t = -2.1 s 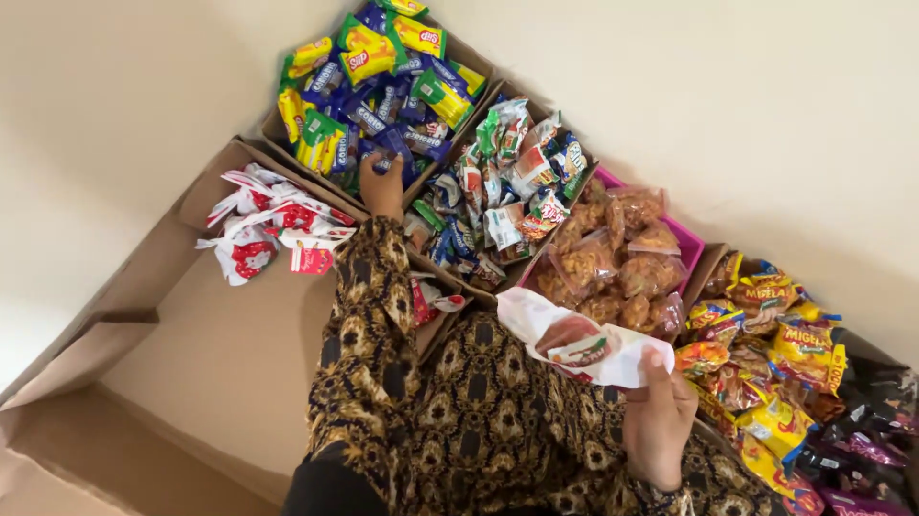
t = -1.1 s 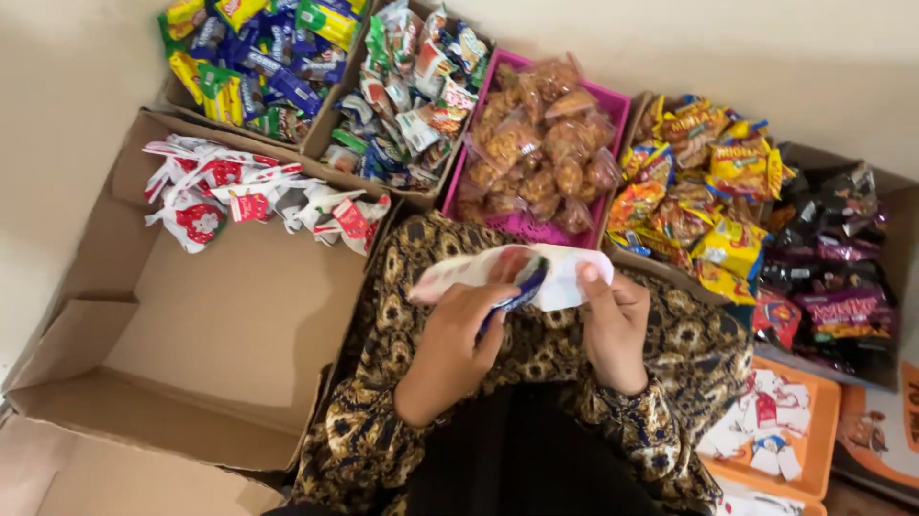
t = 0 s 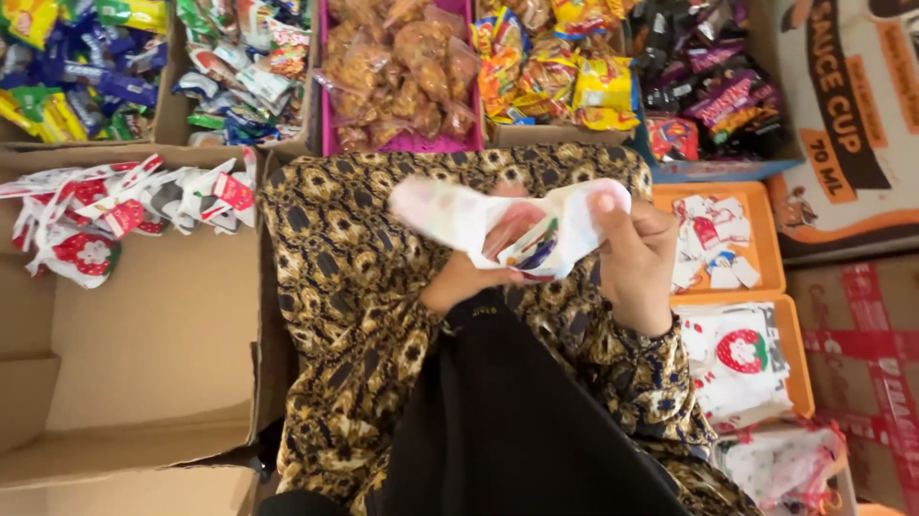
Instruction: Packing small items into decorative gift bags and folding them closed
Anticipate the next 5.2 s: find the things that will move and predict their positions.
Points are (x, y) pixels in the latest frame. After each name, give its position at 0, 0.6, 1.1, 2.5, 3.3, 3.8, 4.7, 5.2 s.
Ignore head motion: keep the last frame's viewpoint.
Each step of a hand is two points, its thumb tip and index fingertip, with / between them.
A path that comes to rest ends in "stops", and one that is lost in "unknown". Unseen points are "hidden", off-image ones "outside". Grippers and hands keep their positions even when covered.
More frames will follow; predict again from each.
white strawberry-print gift bag: (520, 234) (592, 255) (594, 280) (595, 284) (594, 280) (604, 282) (630, 296) (619, 296)
small red and white gift tag: hidden hidden hidden hidden hidden (667, 239) (739, 233) (715, 235)
left hand: (523, 267)/(498, 191) (576, 291)/(569, 238) (621, 275)/(594, 272) (589, 237)/(582, 261) (579, 239)/(583, 251) (592, 241)/(594, 257) (628, 263)/(620, 288) (614, 265)/(608, 291)
right hand: (618, 202)/(603, 213) (569, 249)/(578, 248) (659, 259)/(671, 228) (662, 243)/(654, 243) (637, 257)/(647, 265) (678, 253)/(680, 254) (745, 226)/(745, 204) (718, 221)/(728, 198)

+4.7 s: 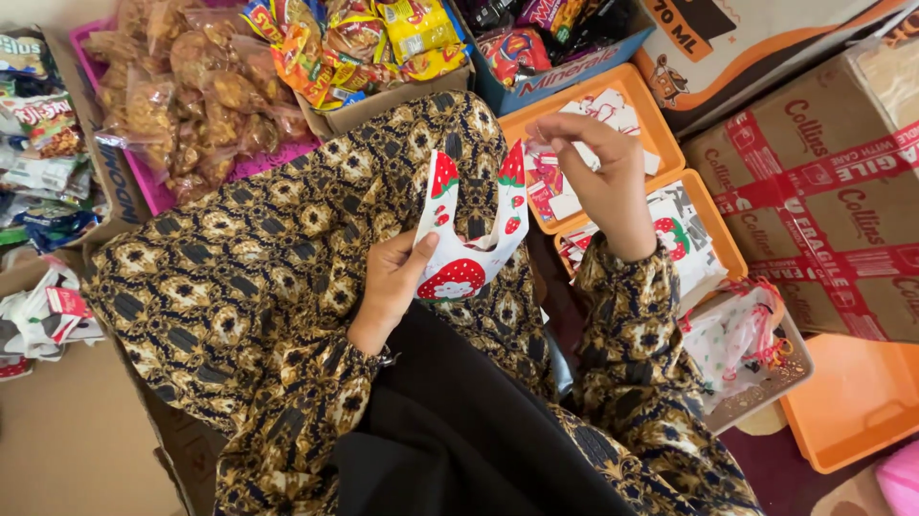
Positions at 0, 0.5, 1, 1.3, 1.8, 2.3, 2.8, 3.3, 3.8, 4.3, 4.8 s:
white strawberry-print gift bag: (459, 267) (456, 267) (448, 263) (455, 260) (469, 254) (481, 250) (470, 248) (465, 247) (460, 252) (463, 253) (470, 251)
small red and white gift tag: (541, 155) (530, 162) hidden hidden hidden hidden hidden (497, 254) hidden hidden hidden
left hand: (445, 232)/(448, 261) (439, 237)/(443, 266) (429, 227)/(440, 243) (465, 204)/(476, 183) (488, 219)/(496, 182) (483, 259)/(493, 206) (468, 235)/(474, 222) (466, 226)/(465, 223) (454, 225)/(451, 198) (456, 239)/(470, 236) (464, 261)/(471, 245)
right hand: (546, 144)/(531, 123) (527, 147)/(526, 118) (516, 176)/(507, 142) (510, 211)/(500, 182) (529, 213)/(527, 186) (531, 207)/(532, 177) (510, 232)/(492, 183) (503, 248)/(482, 224) (477, 227)/(480, 202) (487, 228)/(482, 199) (478, 227)/(471, 209)

